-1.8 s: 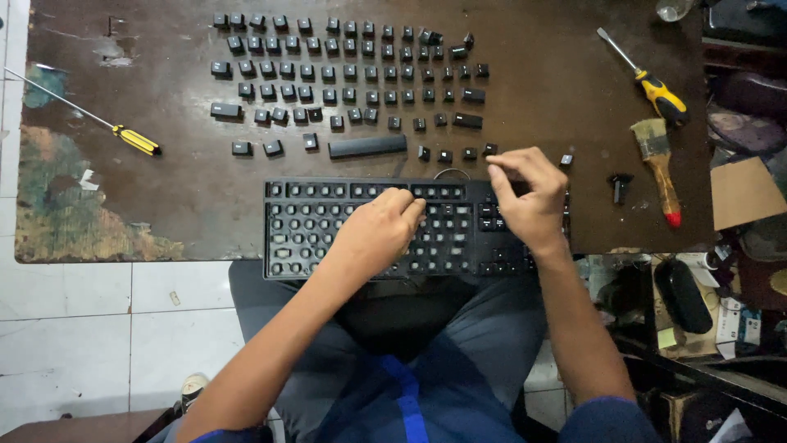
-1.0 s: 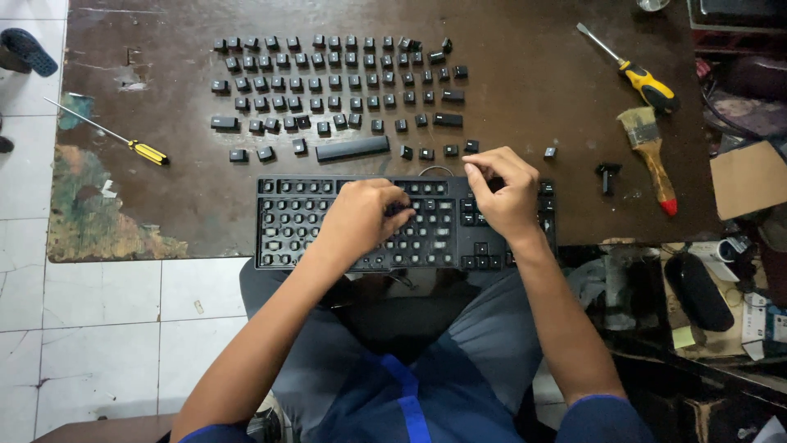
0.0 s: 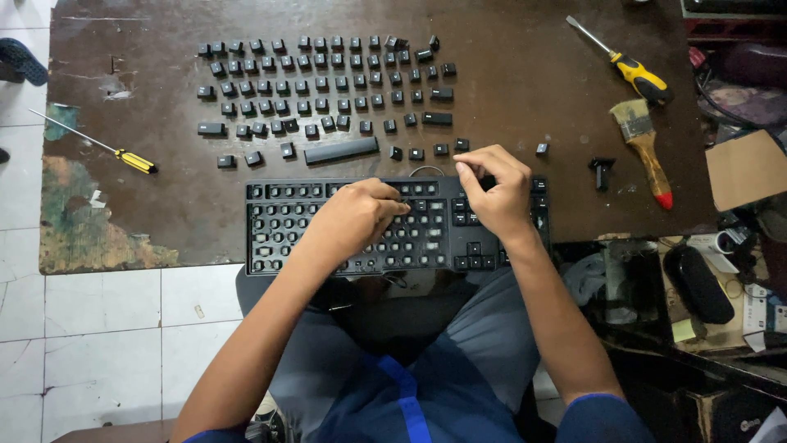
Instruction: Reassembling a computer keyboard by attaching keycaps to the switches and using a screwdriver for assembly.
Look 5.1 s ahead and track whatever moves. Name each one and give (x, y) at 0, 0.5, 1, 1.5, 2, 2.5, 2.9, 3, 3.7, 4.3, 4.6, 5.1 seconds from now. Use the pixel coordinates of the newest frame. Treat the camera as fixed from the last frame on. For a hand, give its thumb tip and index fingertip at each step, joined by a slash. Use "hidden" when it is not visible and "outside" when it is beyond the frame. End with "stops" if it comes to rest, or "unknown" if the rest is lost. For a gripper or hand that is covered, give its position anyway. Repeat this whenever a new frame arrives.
small black keycap: (414, 76) (414, 76) (414, 76) (414, 76) (414, 76) (415, 72) (408, 67) (411, 89) (397, 204) (390, 202) hidden hidden
left hand: (391, 214)/(401, 216) (405, 218)/(412, 206) (403, 218)/(405, 217) (404, 213)/(405, 214) (408, 222)/(405, 211) (401, 222)/(408, 196) (399, 216)/(402, 193) (392, 206)/(394, 182) (367, 200)/(379, 188) (385, 213)/(389, 206) (386, 214)/(391, 205) (384, 213)/(395, 204)
right hand: (460, 162)/(454, 159) (460, 162)/(454, 157) (462, 161)/(456, 157) (460, 161)/(454, 158) (461, 153)/(454, 145) (422, 78)/(416, 65) (414, 79)/(411, 60) (417, 100)/(414, 80) (405, 213)/(395, 206) (405, 221)/(393, 208) (413, 224)/(394, 208) (543, 148)/(545, 135)

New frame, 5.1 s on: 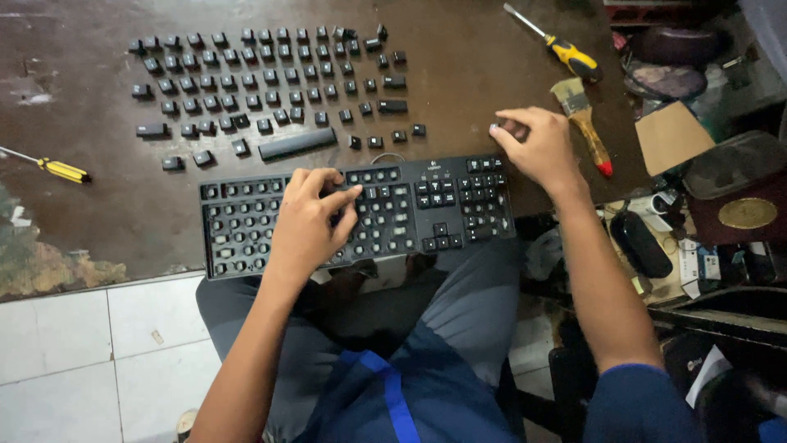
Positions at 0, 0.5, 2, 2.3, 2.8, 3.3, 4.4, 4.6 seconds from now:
small black keycap with pale marking: (497, 124) (507, 139) (482, 214) (482, 216) (481, 215) (484, 218) hidden hidden
long black keycap: (550, 153) (550, 153) (550, 153) (550, 153) (550, 153) (550, 153) (533, 179) (532, 183)
left hand: (349, 203)/(359, 194) (348, 205)/(359, 193) (479, 247)/(473, 186) (478, 248)/(474, 186) (477, 247)/(473, 185) (487, 234)/(471, 184) (481, 217)/(473, 173) (481, 218)/(473, 173)
right hand: (496, 130)/(496, 117) (509, 144)/(506, 136) (492, 223)/(488, 222) (490, 226)/(484, 226) (491, 225)/(482, 222) (554, 201)/(542, 197) (529, 189)/(528, 164) (536, 197)/(531, 169)

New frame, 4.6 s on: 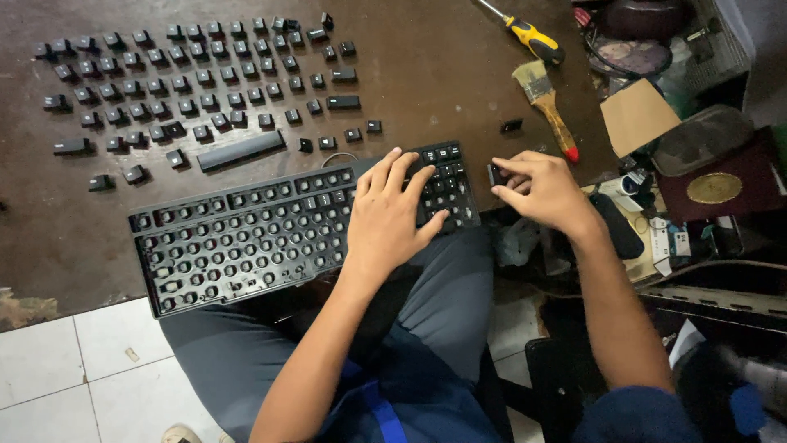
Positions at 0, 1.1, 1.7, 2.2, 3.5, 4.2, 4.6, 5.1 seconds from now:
long black keycap: (496, 175) (494, 182) (474, 215) (472, 214) (465, 189) (460, 184) (467, 184) (469, 186)
right hand: (500, 190)/(494, 160) (494, 198)/(487, 168) (472, 229)/(465, 203) (474, 228)/(468, 202) (469, 201)/(463, 192) (464, 191)/(465, 181) (472, 194)/(475, 175) (472, 198)/(475, 179)

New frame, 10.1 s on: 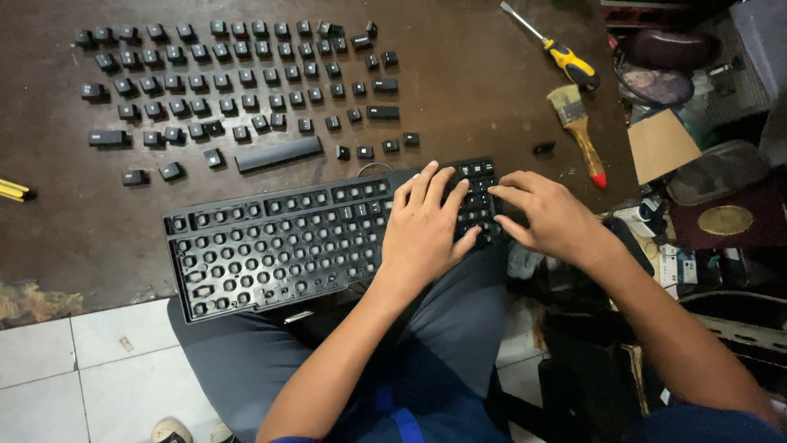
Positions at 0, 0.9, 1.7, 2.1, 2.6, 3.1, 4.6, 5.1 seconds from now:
black keyboard: (337, 237) (337, 237) (337, 237) (337, 237) (337, 237) (337, 237) (325, 233) (324, 228)
long black keycap: (544, 148) (544, 148) (517, 203) (500, 230) (502, 232) (502, 232) (480, 234) (480, 234)
left hand: (476, 232)/(463, 185) (475, 231)/(464, 184) (475, 229)/(465, 183) (476, 230)/(465, 185) (476, 229)/(465, 184) (474, 213)/(465, 183) (398, 246)/(394, 211) (336, 170)/(343, 153)
right hand: (496, 220)/(493, 194) (500, 218)/(490, 208) (515, 211)/(515, 189) (496, 237)/(498, 226) (500, 243)/(500, 232) (499, 241)/(499, 234) (479, 236)/(483, 201) (491, 182)/(492, 174)

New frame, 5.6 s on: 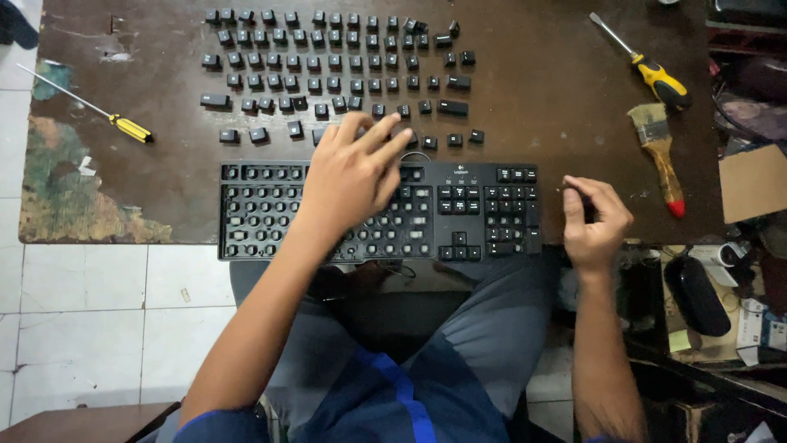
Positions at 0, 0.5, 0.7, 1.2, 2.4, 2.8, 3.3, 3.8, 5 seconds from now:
small black keycap: (476, 135) (476, 135) (477, 134) (480, 138) (428, 249) stops
small black keycap: (455, 140) (455, 140) (455, 140) (455, 140) (455, 140) (455, 140) (455, 140) (440, 167) (404, 248)
left hand: (392, 162)/(407, 137) (389, 215)/(396, 201) (385, 214)/(395, 202) (377, 208)/(389, 195) stops
right hand: (569, 186)/(565, 179) (487, 146)/(484, 119) (480, 142)/(476, 118) (477, 148)/(482, 127) (423, 266)/(419, 254) (428, 256)/(422, 249) (471, 154)/(467, 132) (443, 176)/(436, 164) (445, 169)/(436, 151)

